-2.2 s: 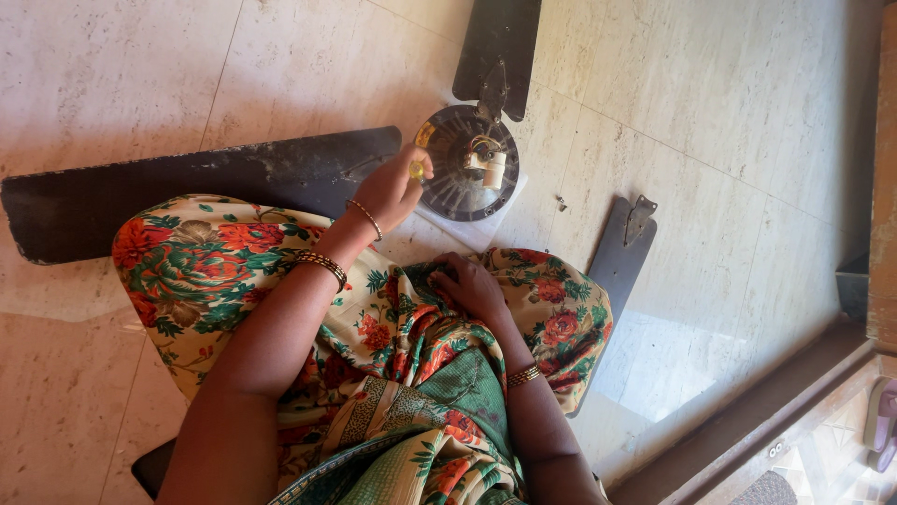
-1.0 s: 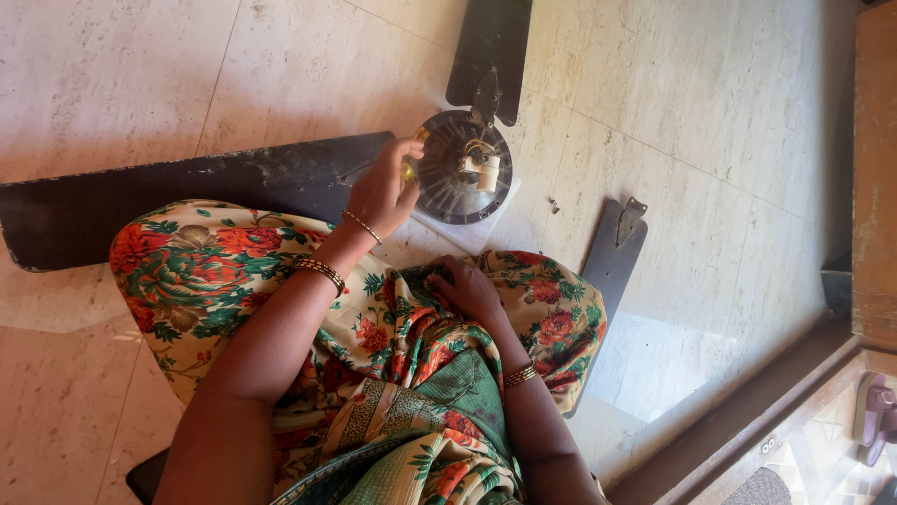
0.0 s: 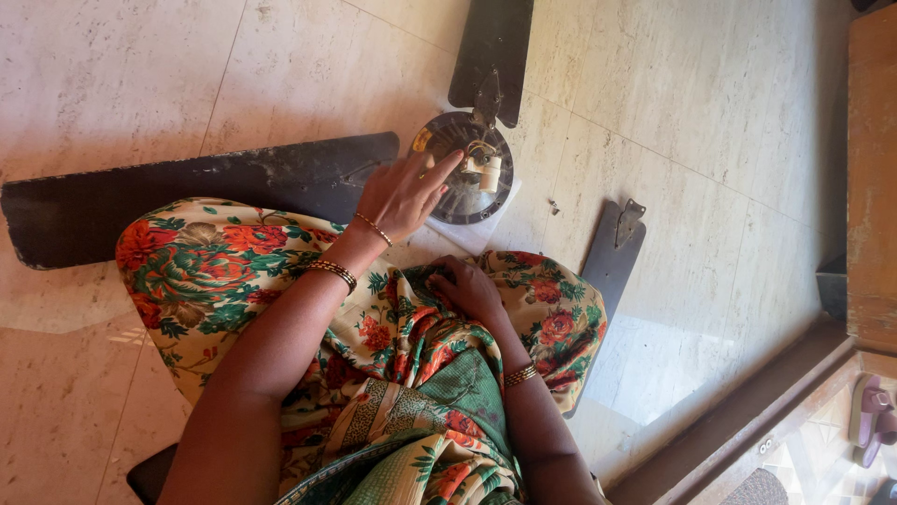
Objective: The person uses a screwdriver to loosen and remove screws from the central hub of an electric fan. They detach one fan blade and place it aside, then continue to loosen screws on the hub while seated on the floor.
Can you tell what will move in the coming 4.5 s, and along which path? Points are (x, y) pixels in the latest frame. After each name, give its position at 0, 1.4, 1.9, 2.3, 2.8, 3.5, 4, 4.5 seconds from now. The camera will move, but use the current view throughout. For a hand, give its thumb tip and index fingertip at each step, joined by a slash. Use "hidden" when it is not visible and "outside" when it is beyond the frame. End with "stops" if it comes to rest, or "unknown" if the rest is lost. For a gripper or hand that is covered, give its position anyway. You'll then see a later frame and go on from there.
left hand: (441, 184)/(457, 153) (429, 170)/(423, 163) (439, 180)/(458, 149) (424, 165)/(452, 142) (427, 174)/(458, 152) (446, 184)/(440, 165) (430, 169)/(425, 150) (429, 174)/(438, 148)

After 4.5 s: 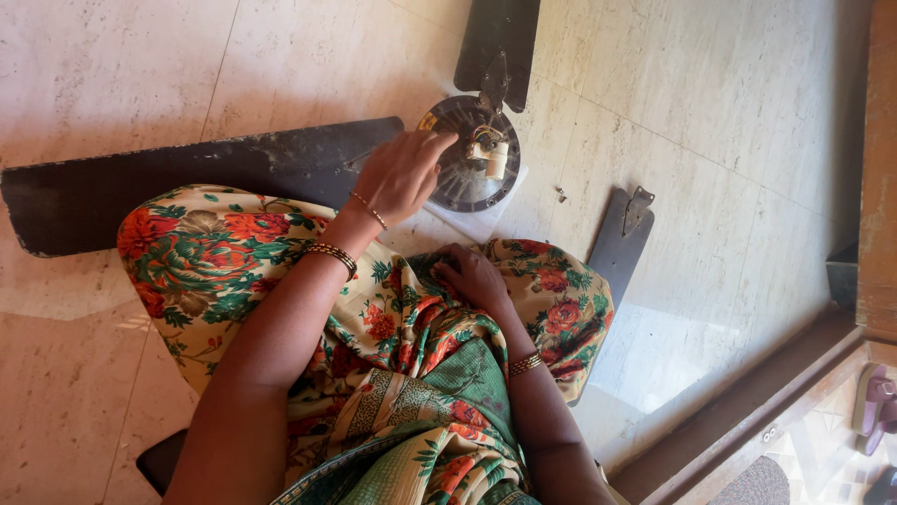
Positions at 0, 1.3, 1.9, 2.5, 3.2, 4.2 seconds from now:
left hand: (436, 164)/(444, 137) (417, 152)/(425, 146) (420, 167)/(419, 163) (467, 241)/(448, 234) (422, 141)/(430, 121) (423, 132)/(424, 122)
right hand: (438, 266)/(442, 252) (437, 266)/(440, 254) (436, 266)/(440, 254) (448, 256)/(456, 225) (524, 223)/(522, 218) (512, 207)/(526, 194)

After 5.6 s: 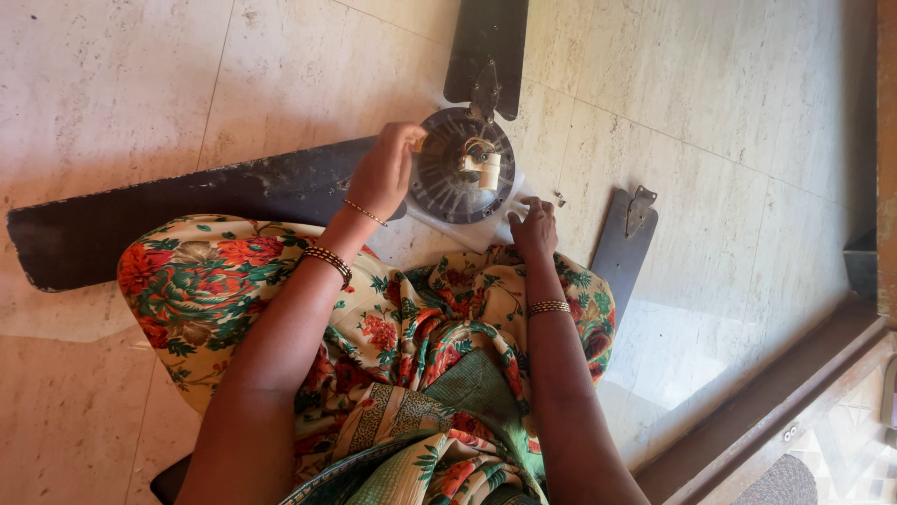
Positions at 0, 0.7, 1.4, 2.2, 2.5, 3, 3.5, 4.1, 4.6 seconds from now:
left hand: (411, 141)/(417, 130) (436, 159)/(426, 144) (413, 154)/(452, 123) (411, 132)/(418, 99) (432, 139)/(427, 128) (427, 140)/(434, 112) (432, 151)/(431, 131) (427, 141)/(417, 128) (411, 137)/(425, 123)

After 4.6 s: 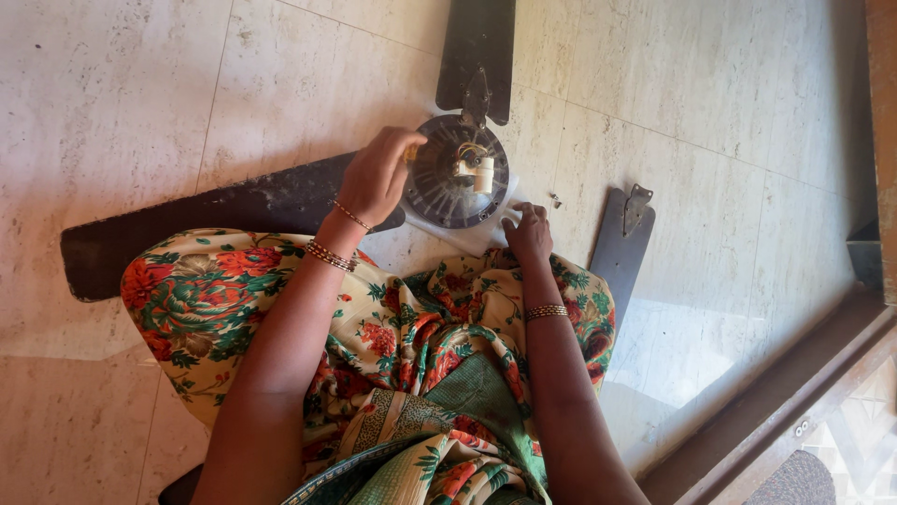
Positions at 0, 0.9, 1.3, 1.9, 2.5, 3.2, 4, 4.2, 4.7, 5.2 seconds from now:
left hand: (405, 147)/(418, 134) (412, 141)/(395, 145) (419, 147)/(402, 146) (404, 148)/(391, 149) (404, 147)/(402, 134) (404, 148)/(404, 127) (404, 148)/(404, 127) (404, 149)/(405, 129) (409, 151)/(409, 131) (414, 152)/(408, 141)

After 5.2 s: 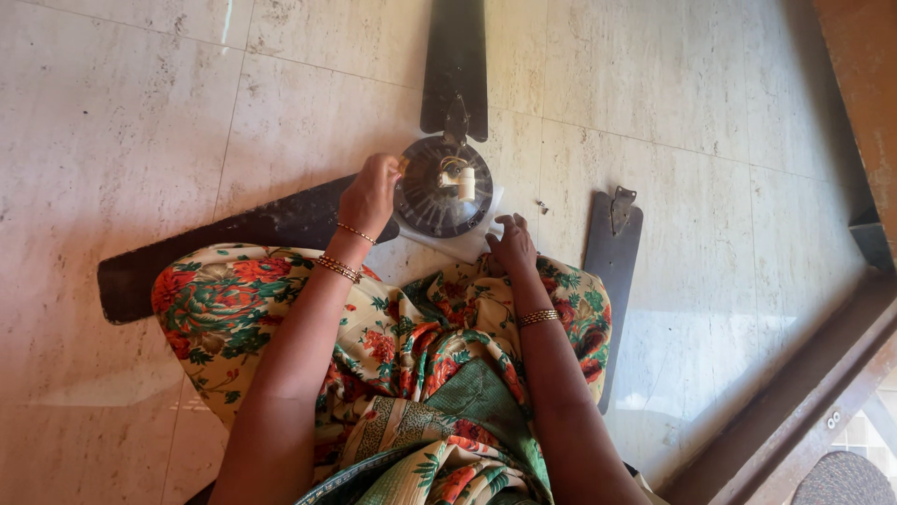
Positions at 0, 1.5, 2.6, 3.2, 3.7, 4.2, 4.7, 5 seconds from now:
yellow-handled screwdriver: (399, 168) (356, 188) (359, 185) (354, 186) (354, 192) (351, 196) (315, 173) (319, 219)
left hand: (398, 173)/(393, 164) (347, 163)/(346, 170) (354, 161)/(354, 169) (348, 162)/(348, 170) (350, 170)/(348, 178) (348, 177)/(347, 180) (328, 171)/(320, 171) (362, 249)/(345, 178)
right hand: (489, 236)/(500, 220) (392, 198)/(399, 183) (404, 199)/(393, 190) (401, 254)/(395, 252) (406, 278)/(394, 270) (399, 280)/(398, 276) (417, 274)/(418, 266) (491, 239)/(493, 231)

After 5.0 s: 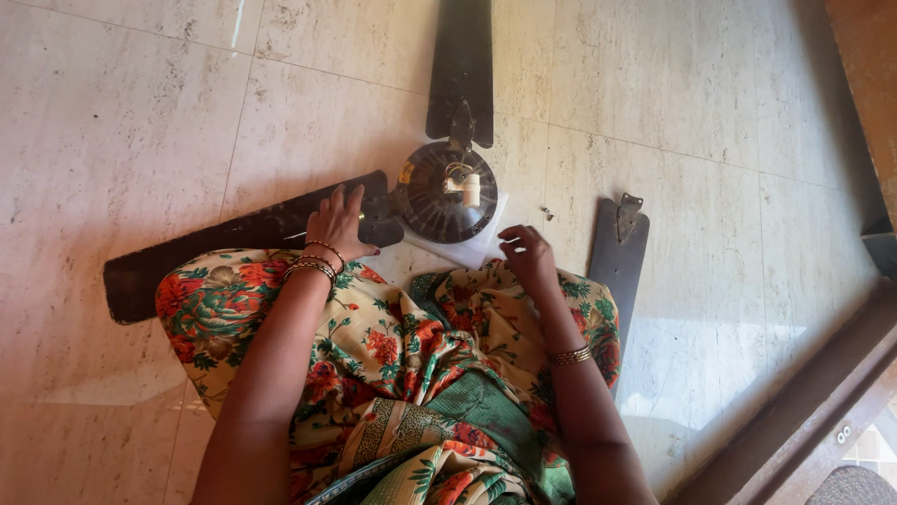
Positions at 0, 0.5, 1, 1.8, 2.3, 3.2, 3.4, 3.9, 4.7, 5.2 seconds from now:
yellow-handled screwdriver: (334, 224) (329, 228) (330, 228) (332, 227) (331, 228) (320, 222) (318, 211) (272, 212) (352, 229) (364, 244)
dark brown fan blade: (255, 240) (257, 245) (258, 241) (257, 240) (256, 241) (250, 241) (250, 218) (270, 176) (409, 230) (423, 232)
small metal screw: hidden (524, 231) (519, 233) (516, 233) (513, 233) hidden hidden (531, 177) stops
left hand: (375, 254)/(359, 184) (370, 264)/(354, 181) (370, 259)/(356, 186) (369, 256)/(357, 186) (369, 256)/(358, 187) (357, 257)/(349, 171) (359, 230)/(351, 153) (348, 202)/(276, 166) (328, 197)/(326, 193) (355, 196)/(339, 204)
right hand: (503, 245)/(504, 237) (525, 235)/(522, 227) (519, 238)/(510, 235) (513, 242)/(513, 243) (512, 240)/(512, 245) (518, 238)/(516, 237) (523, 231)/(542, 217) (508, 237)/(522, 220) (613, 272)/(599, 246) (516, 267)/(532, 246)

